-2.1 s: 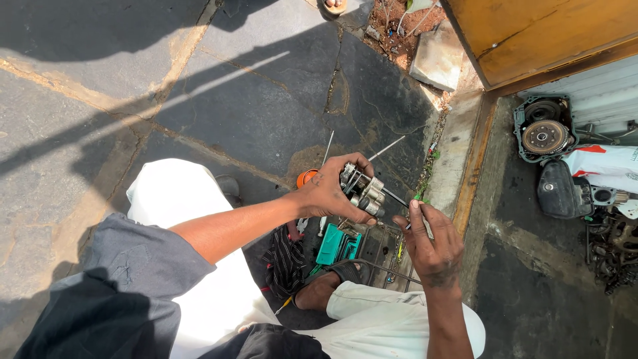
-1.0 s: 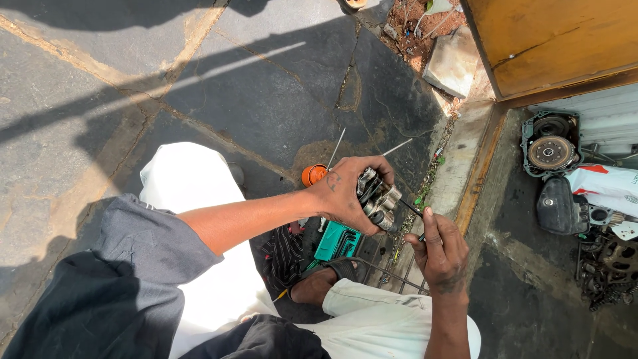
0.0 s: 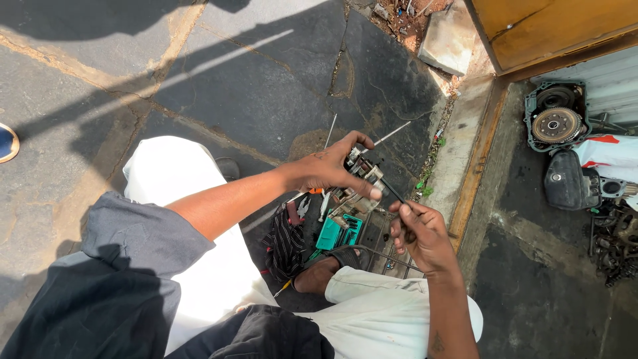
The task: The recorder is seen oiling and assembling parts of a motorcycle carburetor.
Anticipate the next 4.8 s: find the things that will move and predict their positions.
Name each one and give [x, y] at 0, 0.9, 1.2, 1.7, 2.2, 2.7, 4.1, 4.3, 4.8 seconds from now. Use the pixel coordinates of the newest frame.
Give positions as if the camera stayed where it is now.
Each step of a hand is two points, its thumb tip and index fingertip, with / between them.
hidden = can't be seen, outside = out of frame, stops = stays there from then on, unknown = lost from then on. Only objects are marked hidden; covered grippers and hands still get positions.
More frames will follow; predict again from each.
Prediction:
metal brake caliper assembly: [361, 179] [384, 157] [395, 149] [372, 151] [374, 156] [379, 156] [370, 151] [368, 147] [374, 151]
black hex key: [397, 196] [409, 192] [406, 192] [393, 187] [389, 189] [390, 191] [387, 196] [381, 192] [396, 194]
left hand: [371, 203]/[374, 152] [361, 131]/[388, 132] [382, 145]/[398, 123] [355, 150]/[382, 138] [358, 155]/[381, 136] [358, 161]/[393, 124] [350, 139]/[391, 126] [348, 135]/[390, 130] [353, 155]/[376, 149]
right hand: [401, 212]/[391, 212] [415, 198]/[398, 200] [419, 197]/[396, 196] [397, 200]/[383, 201] [375, 204]/[374, 203] [396, 202]/[370, 210] [390, 214]/[394, 189] [399, 213]/[376, 195] [398, 213]/[395, 195]

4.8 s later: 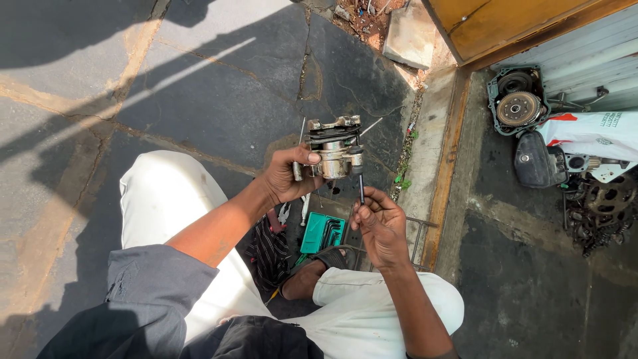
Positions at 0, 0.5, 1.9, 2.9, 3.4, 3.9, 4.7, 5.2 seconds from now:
metal brake caliper assembly: [334, 149] [340, 164] [335, 153] [331, 161] stops
black hex key: [361, 190] [371, 200] [373, 176] [373, 182] [374, 183] [374, 173] stops
left hand: [311, 155]/[338, 146] [330, 176]/[342, 151] [335, 164]/[342, 150] [333, 178]/[336, 160] [339, 186]/[343, 150] [340, 178]/[342, 157] [343, 189]/[349, 150] [343, 185]/[346, 149]
right hand: [364, 211]/[361, 191] [357, 206]/[368, 195] [361, 208]/[382, 176] [369, 196]/[395, 167] [376, 198]/[373, 190] [365, 197]/[383, 174] [401, 181]/[376, 181] [376, 186]/[389, 171]

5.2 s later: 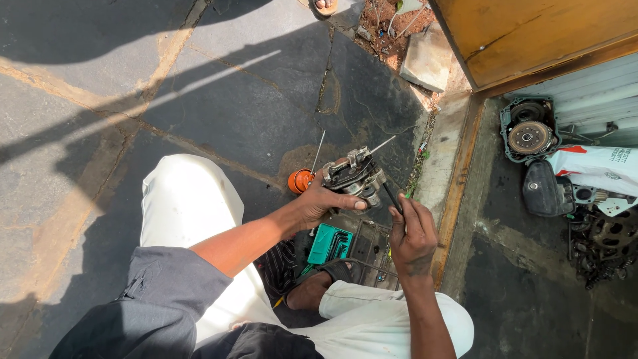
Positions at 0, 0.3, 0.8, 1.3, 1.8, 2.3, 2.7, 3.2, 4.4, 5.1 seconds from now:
black hex key: [393, 198] [393, 201] [384, 189] [384, 191] [388, 202] [389, 199] [385, 198] [383, 194] [386, 185] [401, 191]
left hand: [361, 204]/[365, 168] [361, 204]/[367, 170] [353, 189]/[354, 177] [351, 188]/[355, 175] [353, 202]/[348, 165] [353, 201]/[353, 167] [353, 201]/[354, 175] [353, 194]/[353, 177] [353, 186]/[356, 174] [356, 194]/[352, 152]
right hand: [392, 208]/[407, 194] [400, 214]/[381, 223] [375, 206]/[397, 187] [375, 206]/[395, 192] [413, 200]/[389, 224] [385, 204]/[413, 190] [384, 208]/[391, 205] [388, 206]/[370, 212] [400, 198]/[379, 199] [408, 210]/[400, 203]

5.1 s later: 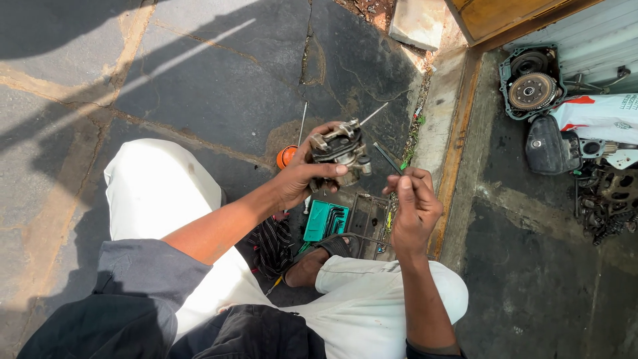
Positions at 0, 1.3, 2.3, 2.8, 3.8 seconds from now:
metal brake caliper assembly: [340, 154] [345, 159] [335, 151] [317, 121] [306, 102]
black hex key: [390, 162] hidden [350, 197] [324, 177] hidden
left hand: [340, 169]/[336, 124] [346, 181]/[342, 161] [333, 132]/[345, 150] [299, 96]/[323, 112] [290, 92]/[304, 101]
right hand: [398, 181]/[389, 174] [368, 149]/[363, 155] [344, 168]/[348, 160] [326, 195]/[324, 190] [267, 200]/[268, 201]

